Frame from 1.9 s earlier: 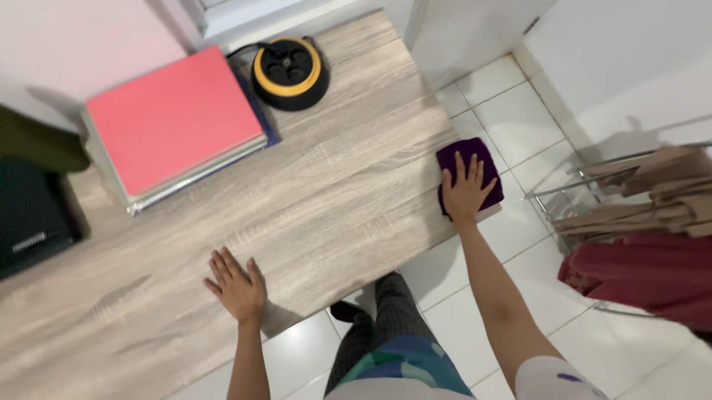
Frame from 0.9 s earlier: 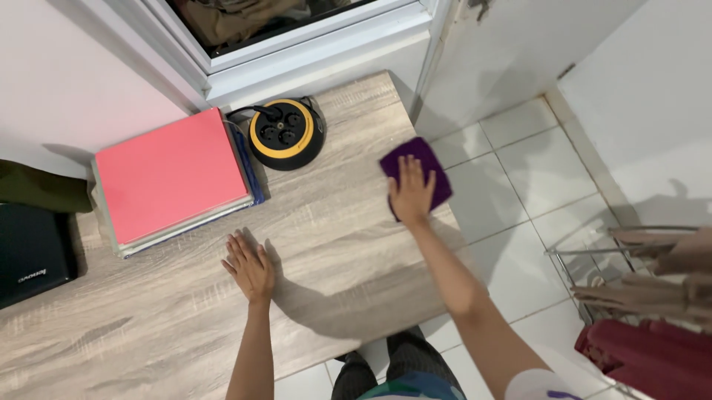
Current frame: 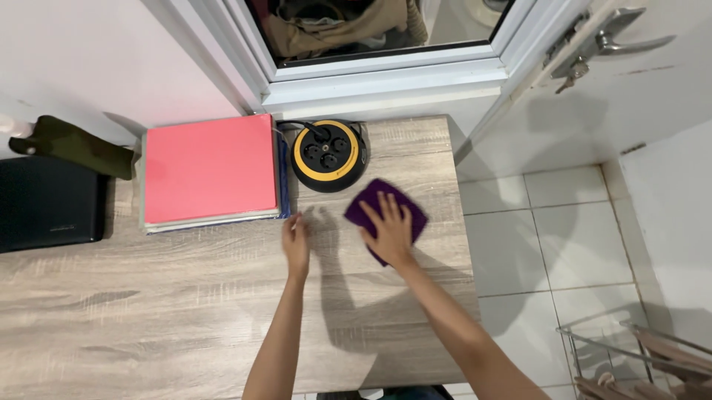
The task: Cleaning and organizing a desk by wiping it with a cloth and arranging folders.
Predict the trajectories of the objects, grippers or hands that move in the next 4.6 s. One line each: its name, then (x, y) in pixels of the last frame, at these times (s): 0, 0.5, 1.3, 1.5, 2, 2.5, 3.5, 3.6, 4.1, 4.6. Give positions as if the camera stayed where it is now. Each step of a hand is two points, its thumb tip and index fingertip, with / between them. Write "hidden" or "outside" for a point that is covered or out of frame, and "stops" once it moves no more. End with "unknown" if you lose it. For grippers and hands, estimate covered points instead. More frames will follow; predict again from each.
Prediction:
purple cloth: (386, 219) (391, 216) (347, 207) (338, 194) (458, 157) (351, 195) (392, 123) (434, 129) (398, 195) (347, 272)
black and yellow extension cord reel: (328, 154) (328, 151) (325, 134) (323, 136) (329, 139) (321, 137) (327, 162) (325, 159) (331, 154) (324, 155)
left hand: (299, 219)/(299, 213) (318, 168)/(321, 167) (316, 145)/(319, 149) (316, 141)/(320, 152) (313, 148)/(306, 154) (294, 151)/(302, 150) (311, 180)/(306, 175) (310, 180)/(305, 174) (314, 175)/(312, 178) (300, 178)/(308, 176)
right hand: (359, 230)/(362, 202) (364, 228)/(367, 201) (308, 219)/(311, 194) (308, 196)/(314, 172) (454, 145)/(464, 129) (317, 204)/(318, 181) (379, 128)/(366, 109) (422, 122)/(414, 107) (373, 201)/(376, 178) (333, 289)/(327, 266)

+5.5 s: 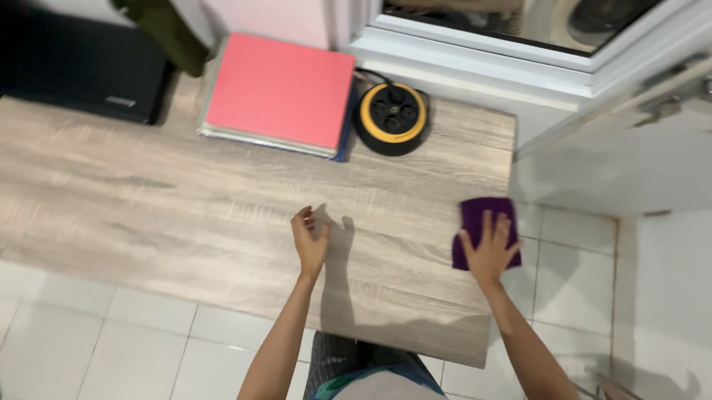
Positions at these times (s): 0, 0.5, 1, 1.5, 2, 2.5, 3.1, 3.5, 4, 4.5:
purple cloth: (487, 233) (388, 201) (238, 273) (348, 250) (200, 194) (85, 163) outside outside (4, 256) (28, 252)
left hand: (327, 224)/(309, 207) (251, 268)/(236, 252) (186, 314)/(166, 297) (141, 341)/(122, 324) (83, 307)/(55, 293) (56, 267)/(31, 253) outside outside outside (7, 256)/outside
right hand: (461, 230)/(489, 210) (359, 205)/(378, 176) (218, 294)/(214, 260) (324, 248)/(347, 220) (177, 206)/(184, 172) (67, 183)/(61, 147) outside outside (26, 220)/(1, 242) (39, 242)/(36, 219)

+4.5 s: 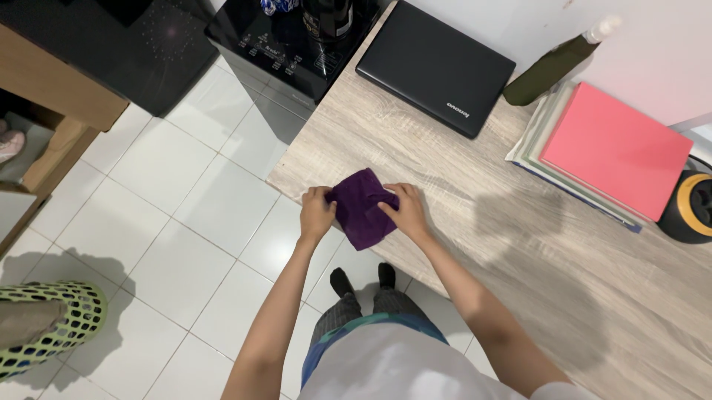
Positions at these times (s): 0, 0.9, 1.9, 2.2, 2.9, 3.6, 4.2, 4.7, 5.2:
purple cloth: (362, 208) (361, 207) (373, 214) (374, 191) (369, 210) (375, 177) (375, 108) (471, 119) (403, 75)
left hand: (335, 203)/(328, 188) (337, 202)/(325, 189) (356, 208)/(354, 200) (351, 193)/(353, 175) (324, 188)/(303, 173) (320, 169)/(303, 153) (328, 174)/(302, 156) stops
right hand: (381, 204)/(388, 183) (373, 202)/(376, 182) (383, 210)/(373, 175) (389, 197)/(387, 185) (346, 228)/(359, 198) (357, 194)/(360, 169) (350, 113)/(370, 89) (467, 136)/(481, 119) (385, 82)/(396, 59)

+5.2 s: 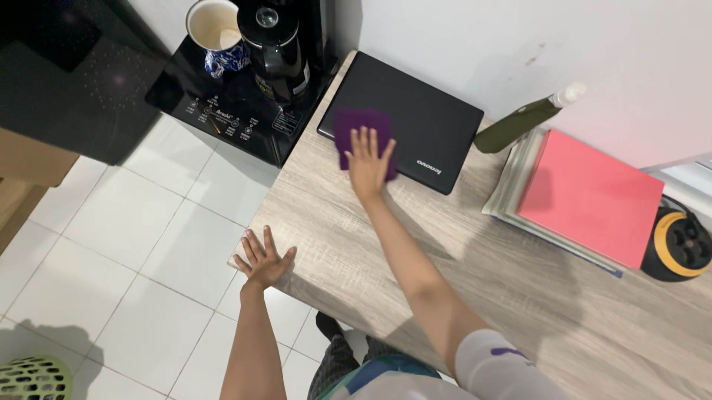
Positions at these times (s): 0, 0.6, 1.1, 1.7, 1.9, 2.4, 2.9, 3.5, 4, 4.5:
purple cloth: (365, 142) (447, 161) (339, 100) (435, 140) (412, 168) (384, 268) (429, 272) stops
right hand: (346, 150)/(356, 128) (424, 163)/(456, 149) (312, 114)/(321, 86) (410, 136)/(431, 118) (380, 183)/(407, 153) (381, 300)/(377, 269) (419, 236)/(427, 235) (398, 170)/(395, 142) (398, 167)/(392, 143) (407, 287)/(416, 259)

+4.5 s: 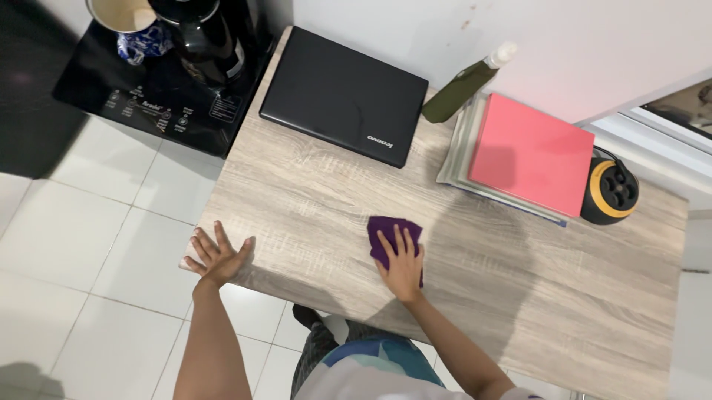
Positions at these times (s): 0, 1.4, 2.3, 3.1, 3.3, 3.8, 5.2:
purple cloth: (396, 244) (477, 234) (288, 249) (320, 179) (272, 174) (209, 294) (364, 162)
left hand: (254, 241)/(215, 223) (252, 242)/(218, 227) (98, 285)/(97, 271) (113, 299)/(118, 288) (94, 317)/(101, 306) (116, 291)/(127, 279) (251, 231)/(237, 207)
right hand: (375, 261)/(380, 231) (448, 228)/(470, 213) (298, 244)/(288, 239) (288, 183)/(306, 157) (238, 184)/(248, 154) (194, 328)/(185, 308) (346, 172)/(348, 140)

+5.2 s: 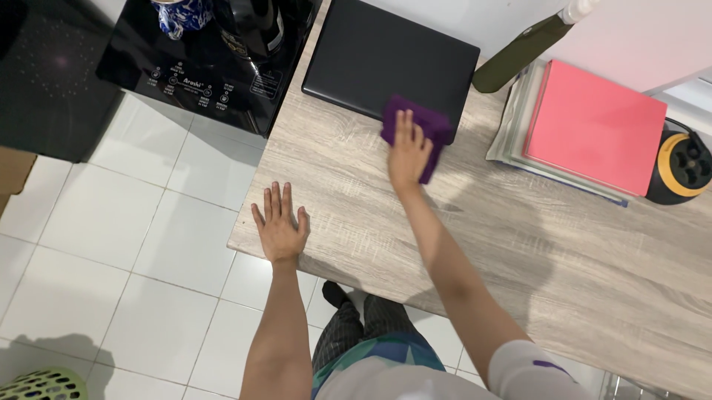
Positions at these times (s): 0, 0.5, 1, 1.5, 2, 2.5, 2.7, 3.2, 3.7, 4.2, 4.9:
purple cloth: (416, 136) (379, 114) (421, 171) (335, 143) (543, 259) (380, 246) (485, 257) (512, 257) (481, 206) (485, 155) (499, 206)
left hand: (301, 209)/(286, 184) (300, 210)/(285, 185) (300, 209)/(283, 184) (295, 211)/(283, 185) (293, 205)/(280, 180) (305, 201)/(290, 174) (307, 198)/(290, 171) (361, 190)/(339, 172) (440, 191)/(429, 169) (443, 191)/(434, 166) (434, 189)/(429, 166)
right hand: (397, 146)/(402, 111) (353, 115)/(366, 87) (387, 173)/(409, 150) (299, 152)/(313, 123) (521, 244)/(549, 238) (357, 265)/(367, 237) (455, 259)/(475, 243) (491, 258)/(504, 238) (454, 221)/(464, 195) (477, 144)/(483, 138) (474, 202)/(487, 180)

